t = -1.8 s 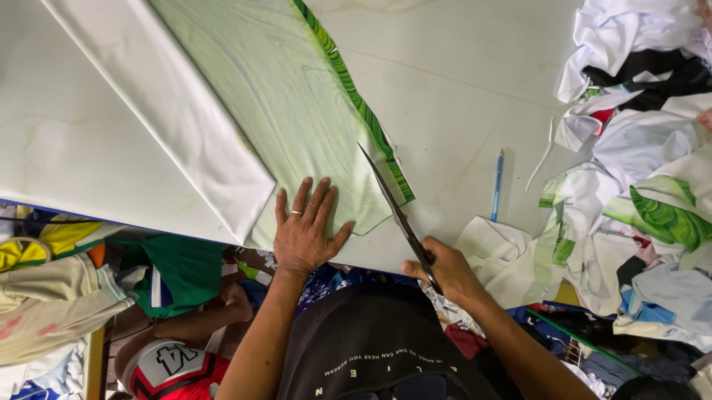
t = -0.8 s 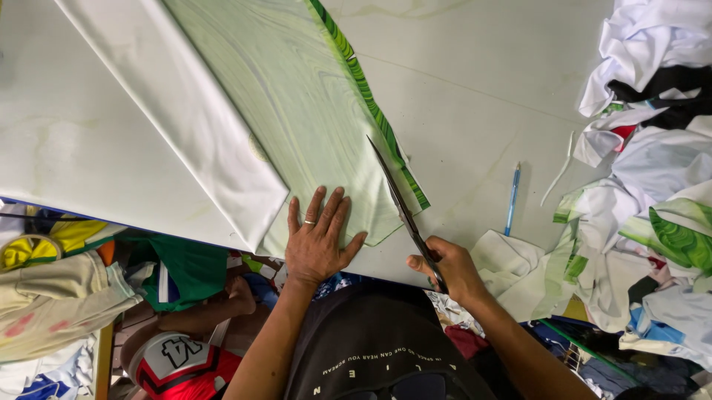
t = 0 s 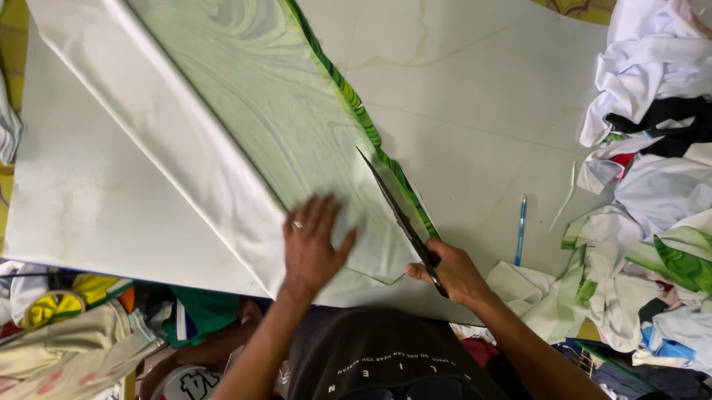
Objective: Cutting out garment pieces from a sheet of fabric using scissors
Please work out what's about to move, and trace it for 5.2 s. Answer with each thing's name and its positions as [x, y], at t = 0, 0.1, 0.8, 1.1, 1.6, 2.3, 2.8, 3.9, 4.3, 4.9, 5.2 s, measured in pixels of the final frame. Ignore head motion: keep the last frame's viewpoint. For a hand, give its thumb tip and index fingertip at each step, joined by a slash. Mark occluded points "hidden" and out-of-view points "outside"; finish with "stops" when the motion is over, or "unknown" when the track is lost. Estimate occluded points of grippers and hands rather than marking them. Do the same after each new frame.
black tailor's scissors: [405, 226] [397, 214] [380, 187] [367, 164] [353, 137] [336, 106] [322, 82] [292, 22] [289, 4] [332, 42] [486, 92]
white and pale green garment piece: [239, 139] [239, 139] [240, 113] [225, 108] [222, 102] [222, 104] [222, 105] [220, 107] [220, 106] [220, 109] [223, 113]
green patterned fabric strip: [362, 117] [362, 117] [362, 117] [362, 117] [362, 117] [362, 117] [362, 117] [362, 117] [362, 117] [370, 134] [475, 147]
left hand: [355, 226]/[340, 200] [324, 174]/[308, 147] [252, 30]/outside [252, 28]/outside [250, 26]/outside stops
right hand: [404, 264]/[425, 264] [395, 256]/[419, 256] [385, 237]/[414, 229] [373, 211]/[395, 202] [348, 185]/[381, 181] [332, 150]/[368, 149] [316, 125]/[358, 123] [285, 70]/[329, 68] [275, 55]/[325, 58] [334, 95]/[370, 81] [475, 143]/[499, 138]

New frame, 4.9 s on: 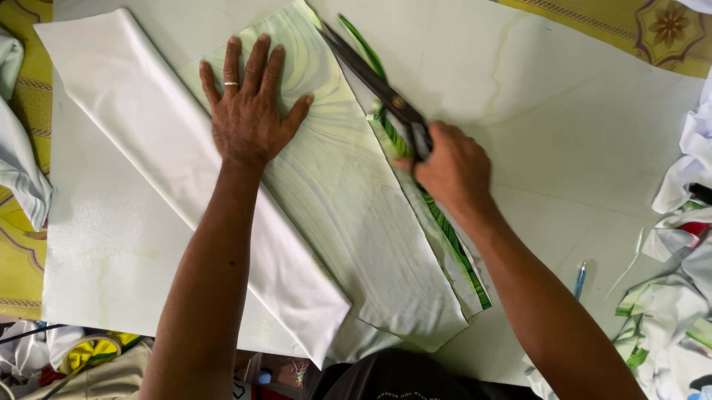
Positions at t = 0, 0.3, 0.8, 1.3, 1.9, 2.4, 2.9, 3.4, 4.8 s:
black tailor's scissors: [395, 103] [559, 155] [445, 194] [368, 109] [379, 125] [361, 98] [360, 96] [406, 113] [621, 256]
white and pale green garment piece: [274, 187] [276, 191] [295, 199] [292, 193] [295, 193] [295, 195] [295, 194] [294, 190] [375, 138]
green patterned fabric strip: [423, 191] [535, 206] [577, 233] stops
left hand: [310, 97]/[278, 44] [311, 99]/[278, 45] [329, 74]/[312, 65] [314, 70]/[312, 65] [318, 74]/[317, 65] [317, 75]/[318, 69] [319, 74]/[318, 67] [323, 77]/[320, 61] unknown
right hand: [393, 162]/[435, 148] [541, 211]/[568, 206] [436, 247]/[462, 249] [358, 165]/[408, 169] [366, 182]/[418, 184] [347, 153]/[397, 157] [343, 153]/[395, 157] [390, 170]/[430, 180] outside

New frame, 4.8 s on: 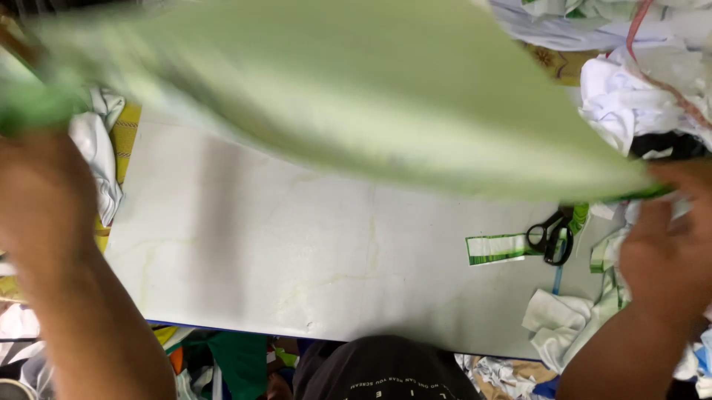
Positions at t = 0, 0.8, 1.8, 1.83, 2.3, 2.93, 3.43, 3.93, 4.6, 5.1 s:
black tailor's scissors: [558, 222] [558, 222] [558, 222] [558, 222] [558, 222] [558, 222] [558, 222] [558, 222] [571, 201] [566, 197]
white and pale green garment piece: [356, 94] [393, 169] [341, 218] [342, 216] [333, 205] [336, 194] [445, 225] outside outside outside
green patterned fabric strip: [534, 240] [534, 240] [534, 240] [534, 240] [534, 240] [534, 240] [534, 240] [534, 240] [504, 255] hidden
right hand: [666, 190]/[654, 166] [489, 216]/[480, 200] [417, 315]/[413, 310] [417, 315]/[412, 309] [392, 289]/[397, 278] [420, 302]/[419, 297] [624, 260]/[598, 224] outside [557, 214]/[562, 220] [587, 230]/[589, 239]

